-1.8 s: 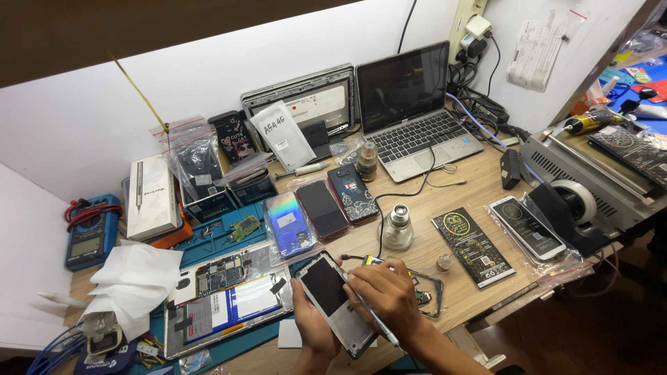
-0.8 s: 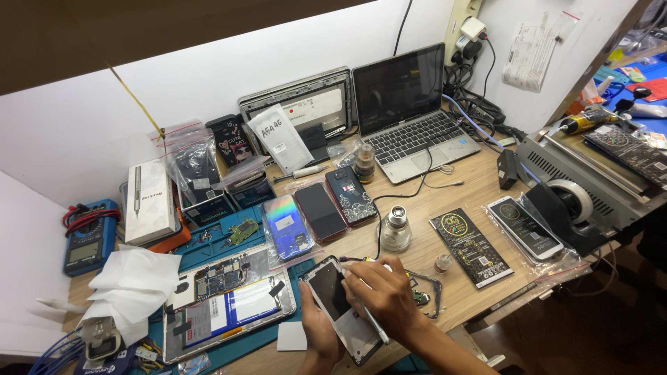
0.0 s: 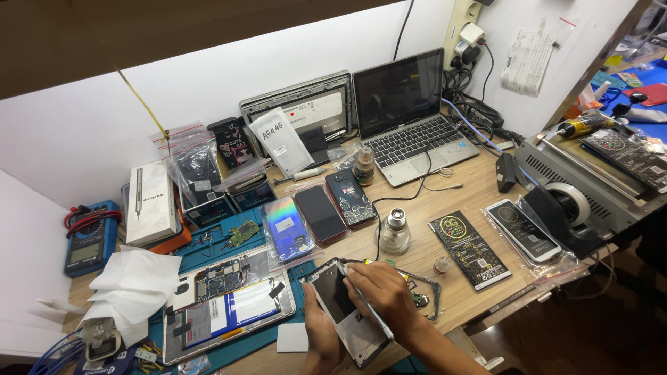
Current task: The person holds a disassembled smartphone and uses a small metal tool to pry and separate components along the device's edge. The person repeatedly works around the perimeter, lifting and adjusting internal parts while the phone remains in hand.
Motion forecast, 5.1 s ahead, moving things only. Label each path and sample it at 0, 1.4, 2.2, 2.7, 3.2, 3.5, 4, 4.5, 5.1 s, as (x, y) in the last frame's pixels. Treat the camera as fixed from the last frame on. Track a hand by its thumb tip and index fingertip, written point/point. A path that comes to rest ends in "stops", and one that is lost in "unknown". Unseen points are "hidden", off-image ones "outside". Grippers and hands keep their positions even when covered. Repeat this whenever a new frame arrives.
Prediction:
silver smartphone frame with black panel: (347, 311) (348, 323) (348, 323) (348, 325) (349, 326) (349, 327) (351, 328) (351, 328) (342, 321)
slim metal craft knife: (366, 302) (408, 278) (408, 279) (415, 278) (409, 278) (407, 277) (401, 278) (397, 279) (408, 279)
left hand: (307, 289)/(346, 269) (317, 282)/(358, 267) (319, 281)/(368, 280) (320, 281)/(370, 282) (321, 281)/(374, 294) (321, 282)/(374, 295) (325, 283)/(378, 300) (325, 282)/(378, 301) (313, 280)/(365, 286)
right hand: (348, 284)/(348, 282) (373, 283)/(372, 275) (374, 283)/(375, 278) (382, 281)/(384, 279) (376, 285)/(376, 277) (373, 285)/(372, 277) (368, 286)/(368, 279) (363, 286)/(363, 279) (374, 286)/(371, 275)

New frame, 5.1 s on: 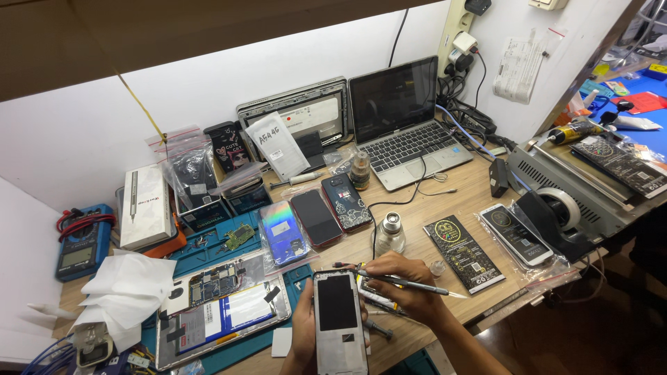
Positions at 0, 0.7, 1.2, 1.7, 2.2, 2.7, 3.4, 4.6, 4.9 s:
silver smartphone frame with black panel: (339, 326) (303, 342) (315, 354) (322, 363) (334, 371) (336, 371) (338, 374) (343, 374) (345, 374)
slim metal craft knife: (404, 283) (404, 317) (391, 336) (413, 321) (397, 327) (394, 331) (400, 330) stops
left hand: (310, 284)/(362, 290) (270, 306)/(319, 307) (281, 315)/(332, 308) (294, 318)/(347, 318) (323, 326)/(348, 307) (323, 327)/(349, 309) (324, 328)/(354, 311) (331, 328)/(359, 313) (334, 329)/(360, 313)
right hand: (371, 290)/(368, 279) (374, 320)/(372, 310) (365, 330)/(359, 325) (379, 326)/(377, 315) (361, 334)/(360, 320) (358, 331)/(357, 319) (363, 332)/(363, 321) (361, 332)/(360, 328) (363, 332)/(363, 329)

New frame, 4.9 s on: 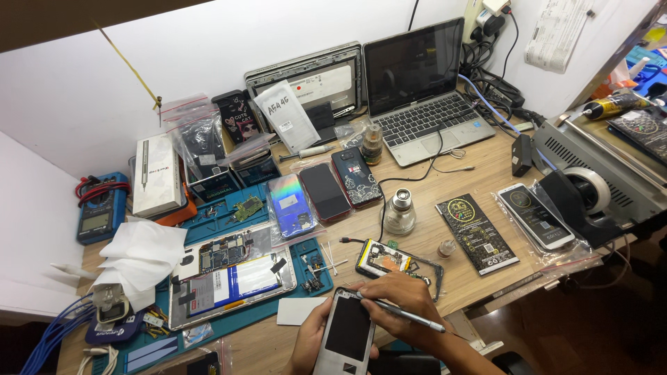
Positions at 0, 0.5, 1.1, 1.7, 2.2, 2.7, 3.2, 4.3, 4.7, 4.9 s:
silver smartphone frame with black panel: (345, 345) (350, 352) (353, 353) (357, 354) (358, 356) (357, 354) (359, 358) (340, 319) (307, 312) (303, 310)
slim metal craft knife: (401, 311) (405, 287) (410, 280) (408, 288) (407, 291) (414, 283) (400, 296) (407, 332) (410, 335) (410, 343)
left hand: (336, 302)/(363, 287) (346, 309)/(387, 331) (348, 311)/(387, 317) (351, 313)/(394, 329) (353, 314)/(394, 329) (353, 315)/(391, 324) (358, 313)/(395, 322) (321, 280)/(341, 257) (264, 296)/(304, 272) (258, 302)/(295, 273)
right hand: (363, 307)/(363, 304) (370, 307)/(365, 301) (375, 303)/(370, 296) (373, 317)/(372, 309) (374, 322)/(372, 314) (377, 314)/(376, 302) (368, 330)/(366, 323) (364, 360)/(363, 350) (372, 342)/(372, 327) (369, 342)/(371, 332)

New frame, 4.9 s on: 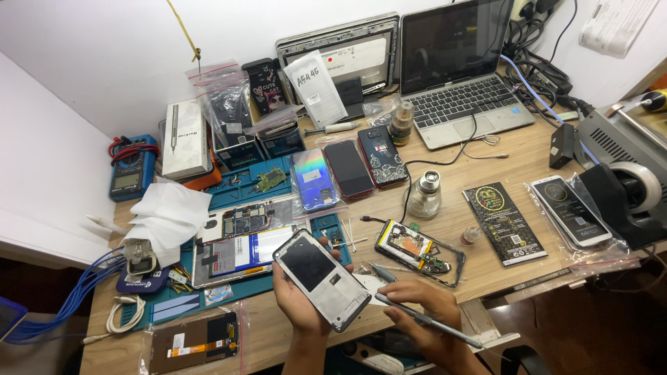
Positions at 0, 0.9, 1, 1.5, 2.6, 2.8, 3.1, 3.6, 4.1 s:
silver smartphone frame with black panel: (321, 280) (321, 288) (321, 288) (326, 291) (334, 303) (335, 304) stops
slim metal craft knife: (428, 321) (416, 337) (410, 334) (403, 333) (390, 325) (387, 320) (384, 316) (388, 316) (398, 328)
left hand: (278, 268)/(315, 244) (275, 278)/(310, 253) (276, 278)/(310, 253) (282, 280)/(318, 256) (291, 291)/(314, 259) (291, 292)/(314, 260) (294, 293)/(318, 262) stops
right hand: (387, 315)/(389, 306) (380, 320)/(384, 313) (380, 320)/(381, 314) (371, 316)/(376, 309) (358, 301)/(363, 301) (355, 298)/(360, 298) (351, 294)/(357, 294) (355, 294)/(361, 296) (363, 304)/(369, 307)

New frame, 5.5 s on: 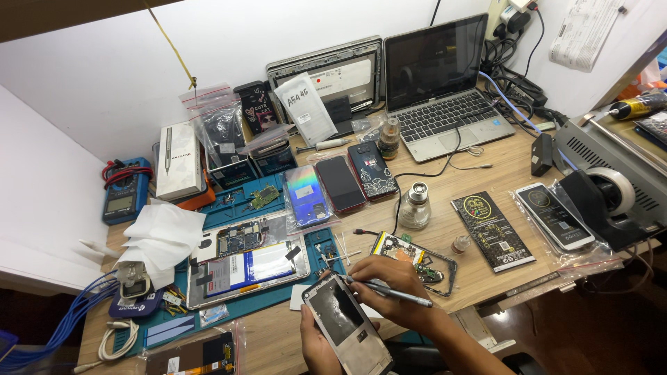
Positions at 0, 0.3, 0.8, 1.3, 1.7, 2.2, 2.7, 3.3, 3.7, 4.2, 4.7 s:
silver smartphone frame with black panel: (347, 328) (344, 325) (328, 318) (306, 311) (305, 311) (316, 313) (324, 318) (327, 321) (330, 325) stops
slim metal craft knife: (389, 292) (392, 302) (397, 329) (402, 356) (398, 358) (398, 352) (391, 348) (396, 350) (396, 349) (396, 349) (397, 354)
left hand: (303, 311)/(331, 285) (306, 309)/(329, 280) (288, 307)/(307, 273) (258, 306)/(279, 270) (258, 307)/(278, 271) (272, 307)/(293, 273) (282, 309)/(305, 276) (285, 308)/(306, 276) (287, 309)/(313, 278) stops
right hand: (351, 291)/(355, 287) (355, 298)/(359, 300) (363, 319)/(366, 322) (368, 338)/(371, 340) (365, 339)/(371, 341) (361, 328)/(367, 330) (357, 325)/(361, 325) (364, 332)/(368, 332) stops

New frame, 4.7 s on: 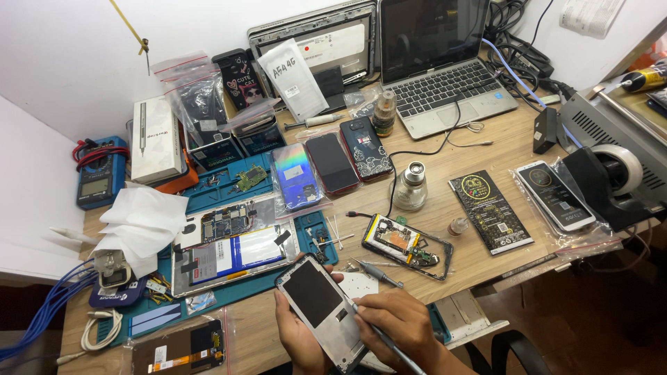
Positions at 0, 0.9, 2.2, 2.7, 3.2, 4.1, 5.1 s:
slim metal craft knife: (392, 345) (394, 344) (398, 338) (402, 342) (402, 339) (409, 339) (407, 337)
left hand: (279, 298)/(309, 264) (282, 294)/(308, 260) (284, 289)/(313, 258) (285, 289)/(316, 259) (287, 288)/(316, 258) (290, 286)/(322, 258) (291, 283)/(323, 256)
right hand: (357, 321)/(361, 322) (361, 319)/(366, 322) (361, 315)/(363, 314) (366, 319)/(370, 320) (365, 315)/(369, 314) stops

